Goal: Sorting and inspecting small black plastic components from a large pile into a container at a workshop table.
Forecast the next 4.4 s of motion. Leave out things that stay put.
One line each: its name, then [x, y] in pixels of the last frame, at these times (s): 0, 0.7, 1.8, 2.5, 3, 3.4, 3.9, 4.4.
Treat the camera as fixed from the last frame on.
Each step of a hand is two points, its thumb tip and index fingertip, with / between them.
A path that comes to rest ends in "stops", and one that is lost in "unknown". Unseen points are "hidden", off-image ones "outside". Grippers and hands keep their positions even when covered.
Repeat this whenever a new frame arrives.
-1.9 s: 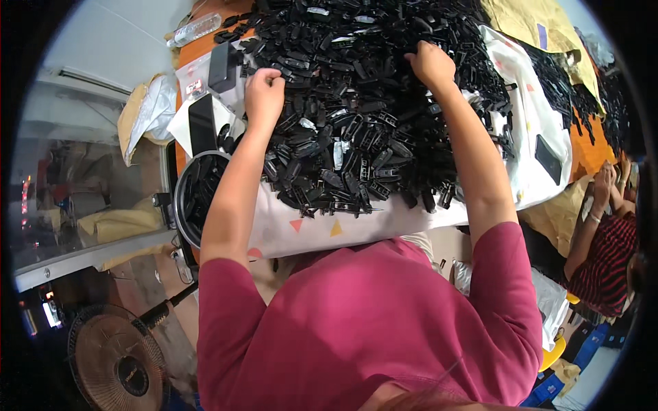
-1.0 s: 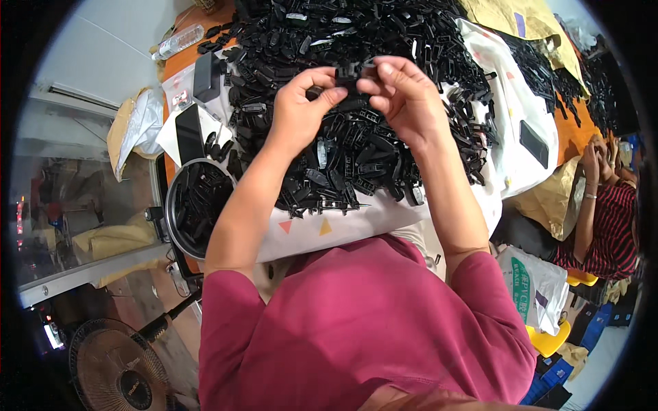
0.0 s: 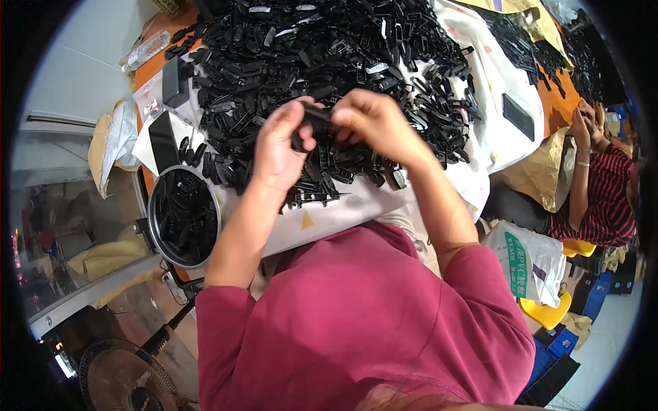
black plastic clip: [318, 117] hidden hidden [273, 181] hidden hidden hidden hidden
black plastic clip: hidden hidden [309, 103] [291, 144] hidden hidden hidden hidden
black plastic clip: hidden hidden hidden hidden hidden [349, 100] [313, 117] [322, 119]
left hand: [288, 102]/[302, 99] [290, 111]/[288, 108] [303, 119]/[296, 94] [266, 139]/[272, 125] [215, 167]/[198, 156] [273, 138]/[262, 138] [306, 137]/[303, 110] [317, 136]/[304, 107]
right hand: [341, 105]/[344, 106] [318, 118]/[307, 107] [326, 87]/[328, 96] [323, 125]/[323, 115] [376, 48]/[388, 33] [347, 99]/[349, 89] [329, 118]/[320, 97] [343, 132]/[335, 108]

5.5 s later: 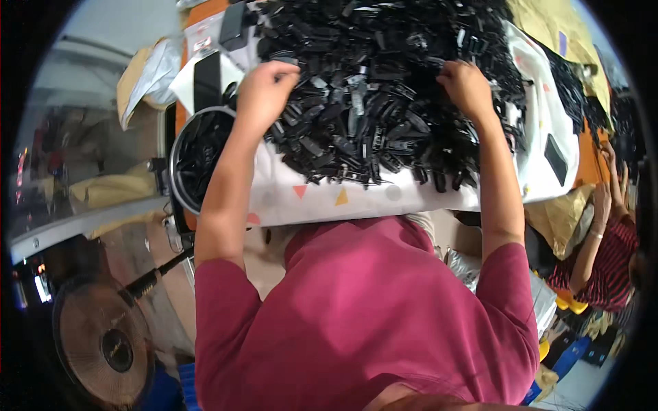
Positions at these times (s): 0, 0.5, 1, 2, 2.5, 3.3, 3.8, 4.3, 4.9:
black plastic clip: [436, 64] [408, 92] [391, 91] [387, 103] [375, 92] hidden hidden hidden [342, 156]
black plastic clip: hidden hidden hidden hidden hidden hidden [391, 82] [392, 103] [367, 118]
left hand: [299, 77]/[299, 73] [345, 102]/[337, 88] [378, 103]/[372, 81] [376, 101]/[377, 84] [353, 85]/[363, 75] [297, 83]/[292, 72] [371, 97]/[370, 72] [372, 111]/[379, 89] [345, 109]/[357, 101]
right hand: [438, 77]/[445, 73] [413, 93]/[408, 72] [404, 102]/[408, 72] [388, 122]/[391, 96] [373, 106]/[375, 89] [422, 58]/[428, 45] [430, 77]/[419, 80] [419, 95]/[421, 106] [369, 133]/[375, 129]

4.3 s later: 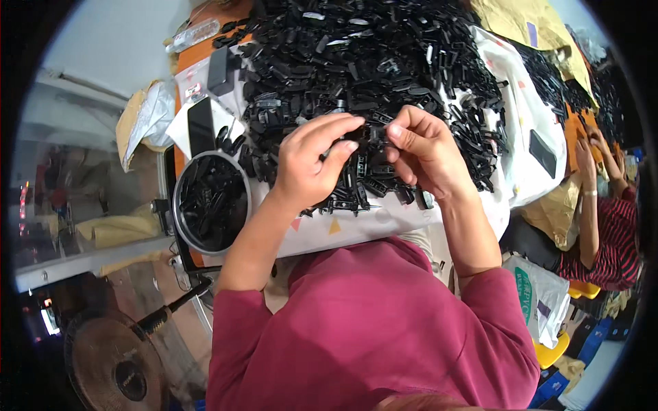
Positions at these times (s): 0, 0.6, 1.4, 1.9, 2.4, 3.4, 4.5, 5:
black plastic clip: [370, 134] [350, 150] hidden hidden hidden hidden hidden hidden
black plastic clip: hidden hidden hidden hidden hidden hidden [380, 145] [384, 160]
left hand: [353, 143]/[357, 121] [327, 143]/[339, 135] [219, 121]/[192, 118] [208, 123]/[166, 125] [185, 132]/[160, 128] [312, 157]/[304, 152] [376, 155]/[375, 138] [379, 173]/[376, 149]
right hand: [394, 122]/[398, 133] [353, 163]/[359, 158] [376, 170]/[378, 162] [378, 173]/[381, 165] [378, 172]/[379, 163] [414, 170]/[416, 162] [402, 160]/[386, 144] [405, 171]/[398, 148]

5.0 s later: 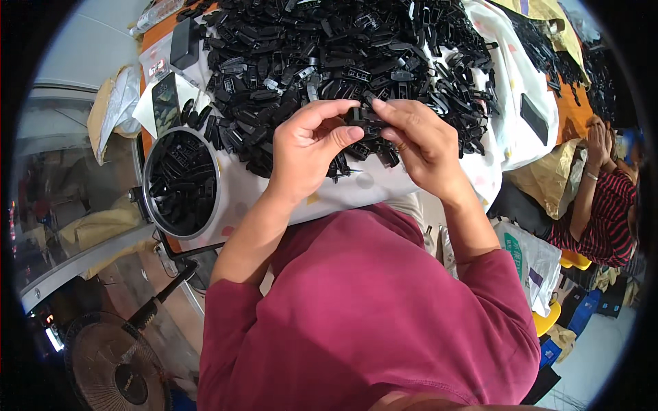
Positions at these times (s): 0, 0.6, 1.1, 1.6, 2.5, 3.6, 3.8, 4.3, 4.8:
black plastic clip: hidden hidden hidden [365, 80] [351, 100] hidden hidden hidden hidden
black plastic clip: hidden hidden hidden hidden hidden hidden [375, 40] [355, 78] [368, 97]
left hand: [358, 131]/[354, 105] [362, 123]/[360, 104] [299, 89]/[290, 86] [352, 91]/[342, 67] [347, 105]/[348, 82] [296, 77]/[289, 75] [302, 74]/[297, 69] [358, 95]/[343, 74] [360, 112]/[346, 80]
right hand: [388, 128]/[380, 101] [372, 137]/[375, 110] [374, 56]/[364, 41] [376, 77]/[369, 44] [378, 115]/[368, 87] [351, 36]/[347, 28] [368, 48]/[361, 31] [381, 70]/[368, 70] [381, 81]/[386, 92]

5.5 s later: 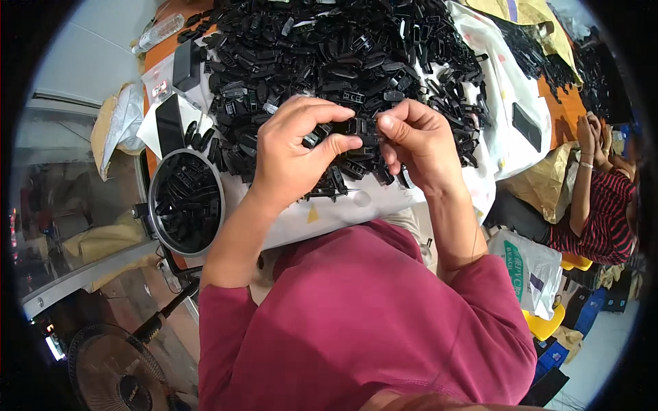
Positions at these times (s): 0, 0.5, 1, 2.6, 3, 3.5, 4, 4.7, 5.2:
black plastic clip: [365, 128] [347, 120] [261, 108] hidden hidden hidden hidden hidden hidden
black plastic clip: hidden hidden hidden [357, 95] [354, 97] [363, 106] [355, 101] [350, 118] [331, 138]
left hand: [356, 142]/[345, 116] [350, 131]/[341, 110] [241, 94]/[255, 96] [350, 116]/[347, 94] [334, 111]/[332, 106] [354, 125]/[353, 94] [346, 111]/[342, 85] [332, 132]/[330, 102] [318, 147]/[330, 129]
right hand: [383, 115]/[385, 123] [360, 126]/[361, 124] [334, 79]/[344, 72] [367, 85]/[358, 78] [364, 90]/[359, 82] [386, 102]/[384, 100] [370, 103]/[373, 98] [365, 115]/[365, 114] [342, 154]/[342, 135]

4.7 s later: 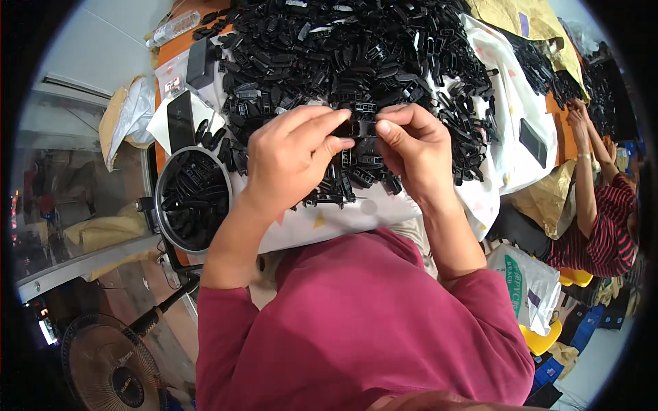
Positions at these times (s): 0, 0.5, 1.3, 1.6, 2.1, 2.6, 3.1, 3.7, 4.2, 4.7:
black plastic clip: [363, 128] [344, 147] hidden hidden hidden hidden hidden hidden hidden hidden
black plastic clip: hidden hidden hidden hidden [296, 120] [326, 107] [354, 128] [350, 133] hidden hidden
black plastic clip: hidden hidden hidden hidden hidden hidden hidden hidden [376, 72] [344, 121]
left hand: [345, 141]/[345, 112] [331, 156]/[343, 138] [247, 139]/[239, 132] [274, 123]/[268, 117] [299, 131]/[299, 109] [330, 121]/[323, 102] [347, 141]/[343, 113] [328, 130]/[338, 120] [312, 168]/[312, 155] [332, 136]/[327, 123]
right hand: [377, 126]/[378, 125] [353, 163]/[354, 145] [387, 149]/[382, 142] [411, 120]/[410, 112] [380, 80]/[378, 72] [369, 84]/[358, 80] [369, 119]/[367, 124] [353, 144]/[357, 135] [377, 80]/[380, 66] [346, 132]/[348, 115]

